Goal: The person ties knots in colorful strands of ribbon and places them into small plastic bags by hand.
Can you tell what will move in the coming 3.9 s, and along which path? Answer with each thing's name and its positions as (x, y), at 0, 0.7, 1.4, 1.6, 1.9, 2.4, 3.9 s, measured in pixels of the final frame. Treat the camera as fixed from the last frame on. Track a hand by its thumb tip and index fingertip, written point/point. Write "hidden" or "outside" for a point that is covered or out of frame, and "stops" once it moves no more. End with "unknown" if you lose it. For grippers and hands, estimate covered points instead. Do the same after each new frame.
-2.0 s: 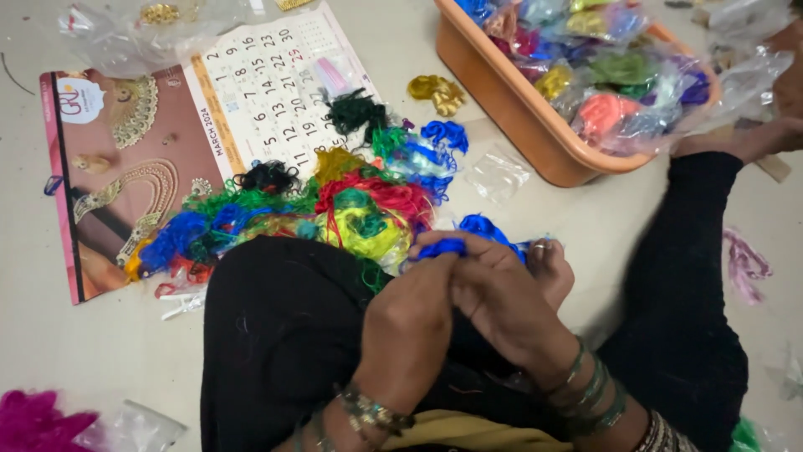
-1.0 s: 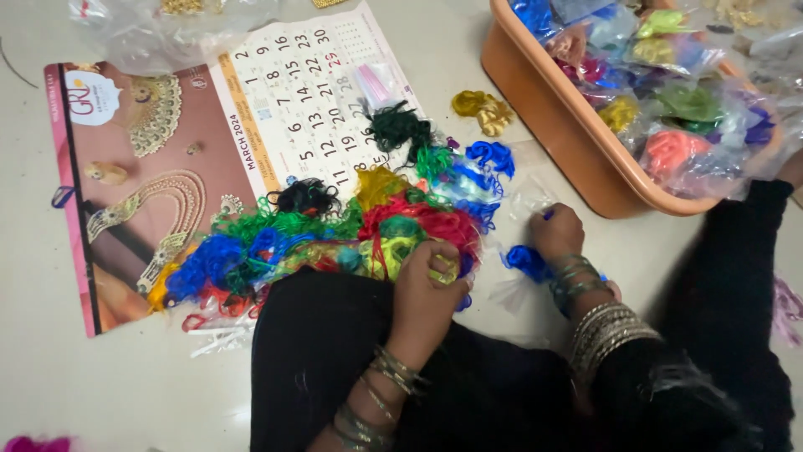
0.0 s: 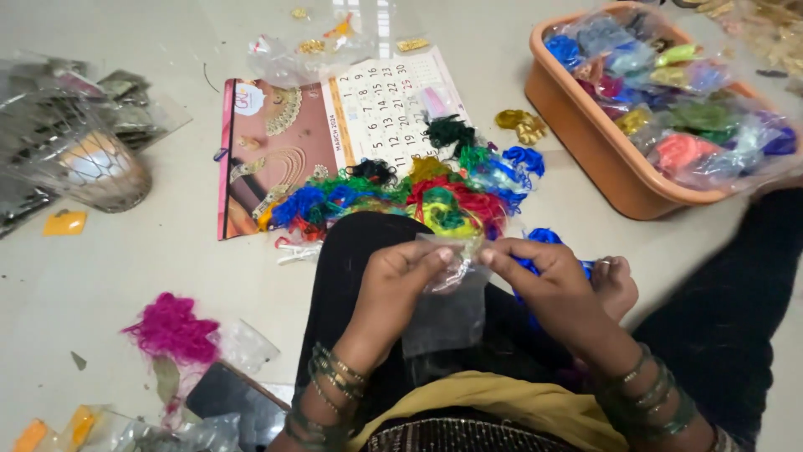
blue thread bundle: (527, 269) (501, 291) (501, 298) (500, 306) (495, 288) (494, 308) (478, 300)
clear plastic bag: (448, 291) (440, 282) (440, 296) (442, 300) (452, 312) (448, 311) (471, 299)
left hand: (448, 256)/(459, 253) (433, 278)/(434, 269) (447, 299)/(446, 280) (447, 301)/(444, 286) (462, 317)/(460, 292) (452, 311)/(462, 280) (463, 341)/(473, 306)
right hand: (491, 257)/(477, 255) (503, 278)/(483, 266) (502, 306)/(470, 279) (500, 317)/(471, 294) (486, 297)/(483, 268) (490, 317)/(477, 289) (499, 331)/(476, 289)

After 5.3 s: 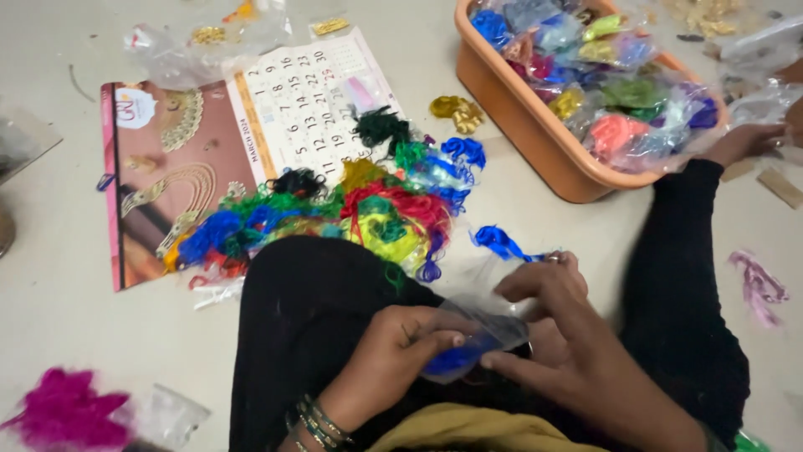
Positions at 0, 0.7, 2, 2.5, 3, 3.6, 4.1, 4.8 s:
blue thread bundle: (457, 358) (629, 100) (592, 95) stops
clear plastic bag: (470, 339) (637, 101) (596, 97) stops
long blue thread strand: (504, 245) (504, 245) (504, 245) (535, 219) (543, 170) (601, 202) (726, 117) (380, 339)
left hand: (456, 338)/(471, 329) (396, 241)/(399, 233) (404, 233)/(405, 225) (404, 237)/(405, 229) (404, 234)/(405, 228) (402, 250)/(404, 243) (410, 249)/(411, 242) (435, 332)/(427, 258)
right hand: (491, 352)/(496, 297) (695, 101)/(697, 102) (575, 198)/(580, 202) (542, 191)/(541, 184) (568, 135)/(561, 140) (646, 152)/(638, 151) (769, 80)/(756, 79) (494, 91)/(449, 93)

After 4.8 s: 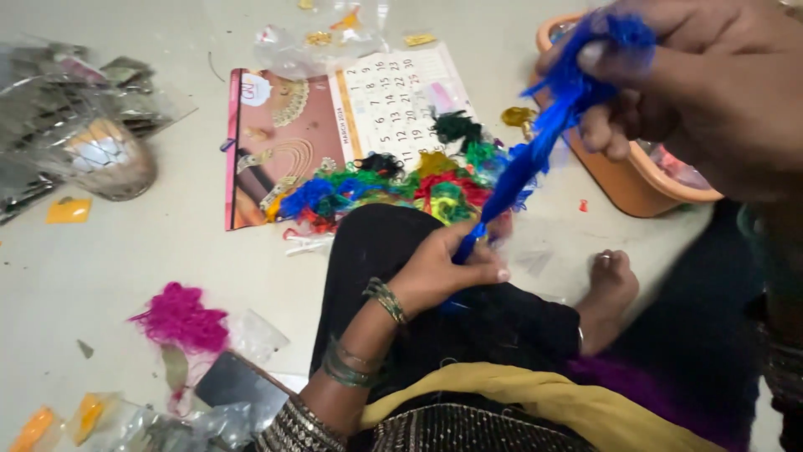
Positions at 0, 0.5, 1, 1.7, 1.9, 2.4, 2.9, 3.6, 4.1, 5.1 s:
long blue thread strand: (533, 151) (484, 256) (456, 270) (423, 275) (421, 278) (425, 284) (442, 291) (455, 286) (403, 350) (457, 312)
left hand: (501, 278)/(501, 219) (359, 310)/(369, 322) (242, 309)/(234, 282) (314, 285)/(325, 286) (314, 289)/(320, 293) (318, 324)/(323, 323) (359, 333)/(356, 300) (367, 345)/(365, 355) (396, 260)/(438, 288) (463, 318)/(460, 307)
right hand: (602, 53)/(562, 58) (601, 207)/(573, 196) (569, 220)/(542, 217) (552, 234)/(526, 233) (516, 279)/(505, 255) (530, 263)/(524, 252) (535, 263)/(519, 254) (567, 239)/(545, 227) (469, 392)/(451, 379) (504, 312)/(483, 323)

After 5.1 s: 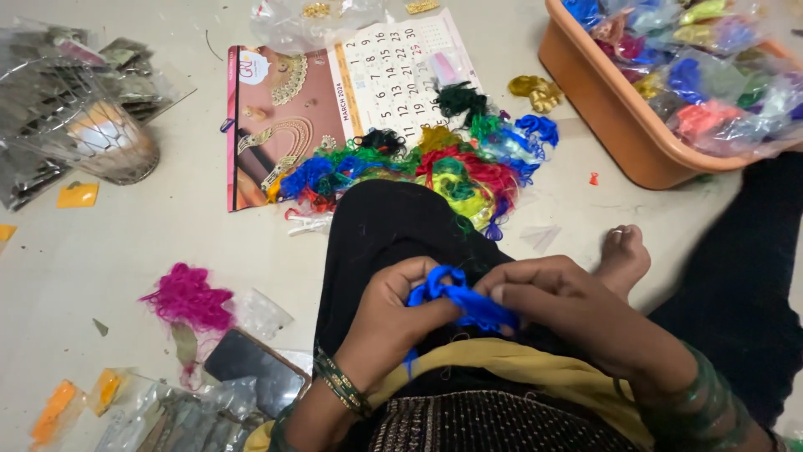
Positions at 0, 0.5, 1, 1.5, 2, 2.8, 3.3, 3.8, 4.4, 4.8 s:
long blue thread strand: (454, 299) (469, 282) (439, 273) (437, 253) (432, 273) (458, 293) (461, 284) (446, 281) (441, 272) (496, 266)
left hand: (458, 306)/(455, 295) (452, 279)/(458, 284) (432, 256)/(455, 255) (397, 286)/(383, 252) (389, 285)/(390, 304) (459, 304)/(457, 293) (453, 278)/(452, 263) (437, 268)/(439, 287) (419, 292)/(414, 272) (495, 286)/(502, 261)
right hand: (501, 299)/(480, 311) (498, 276)/(484, 263) (467, 296)/(469, 247) (528, 236)/(512, 238) (491, 267)/(491, 255) (470, 272)/(463, 283) (481, 270)/(458, 263) (479, 276)/(465, 241) (467, 255)/(458, 250) (512, 236)/(486, 242)

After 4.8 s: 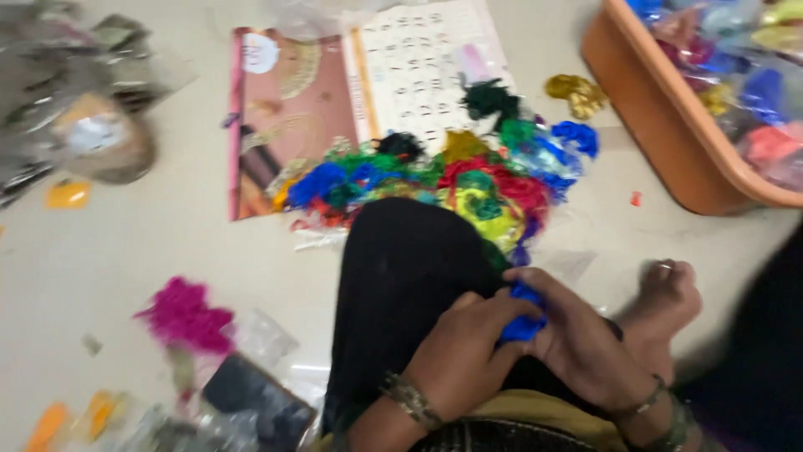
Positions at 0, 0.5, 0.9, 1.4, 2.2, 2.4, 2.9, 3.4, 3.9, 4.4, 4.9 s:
long blue thread strand: (522, 314) (646, 281) (588, 241) (596, 226) (651, 267) (670, 293) (629, 236) (588, 248) (592, 246) (594, 363) (613, 291)
small clear plastic piece: (571, 265) (571, 265) hidden hidden (623, 228) (613, 230) hidden hidden hidden (613, 265) (613, 265)
clear plastic bag: hidden hidden hidden hidden hidden hidden hidden hidden (551, 249) (490, 286) (537, 290)
left hand: (524, 347)/(532, 317) (456, 269)/(465, 258) (485, 271)/(496, 264) (536, 331)/(541, 323) (509, 313)/(519, 307) (530, 271)/(539, 264) (496, 218)/(499, 218) (511, 226)/(514, 223) (543, 252)/(542, 227) (482, 245)/(483, 255) (505, 300)/(515, 271)
right hand: (540, 275)/(509, 278) (628, 234)/(622, 237) (567, 219)/(587, 195) (585, 236)/(587, 234) (636, 230)/(628, 236) (645, 242)/(628, 244) (609, 236)/(614, 228) (564, 256)/(562, 251) (557, 232)/(562, 238) (556, 325)/(537, 307) (576, 286)/(566, 282)

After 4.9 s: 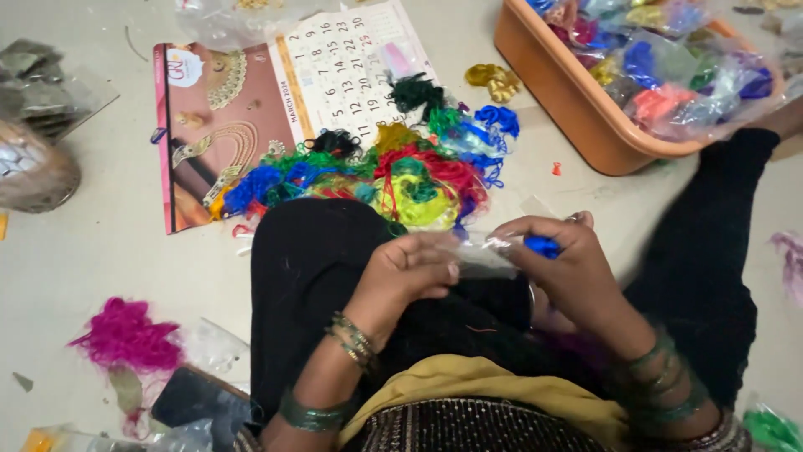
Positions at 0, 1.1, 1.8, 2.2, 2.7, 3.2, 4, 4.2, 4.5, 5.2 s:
long blue thread strand: (541, 246) (506, 319) (506, 298) (518, 248) (495, 274) (468, 276) (461, 256) (472, 260) (466, 272) (464, 295)
clear plastic bag: (477, 256) (432, 264) (435, 269) (449, 276) (453, 273) (458, 274) (456, 266) (464, 274) (465, 278) (469, 289)
left hand: (449, 269)/(457, 243) (433, 244)/(434, 237) (438, 246)/(437, 241) (451, 260)/(450, 251) (457, 269)/(463, 255) (470, 274)/(475, 258) (458, 270)/(464, 258) (470, 277)/(474, 269) (472, 276)/(477, 262) (480, 288)/(489, 262)
right hand: (509, 246)/(502, 245) (523, 292)/(516, 288) (510, 300)/(504, 293) (536, 218)/(513, 208) (490, 270)/(479, 255) (482, 259)/(466, 256) (572, 231)/(566, 190) (508, 279)/(508, 235) (483, 297)/(480, 267) (467, 335)/(463, 291)

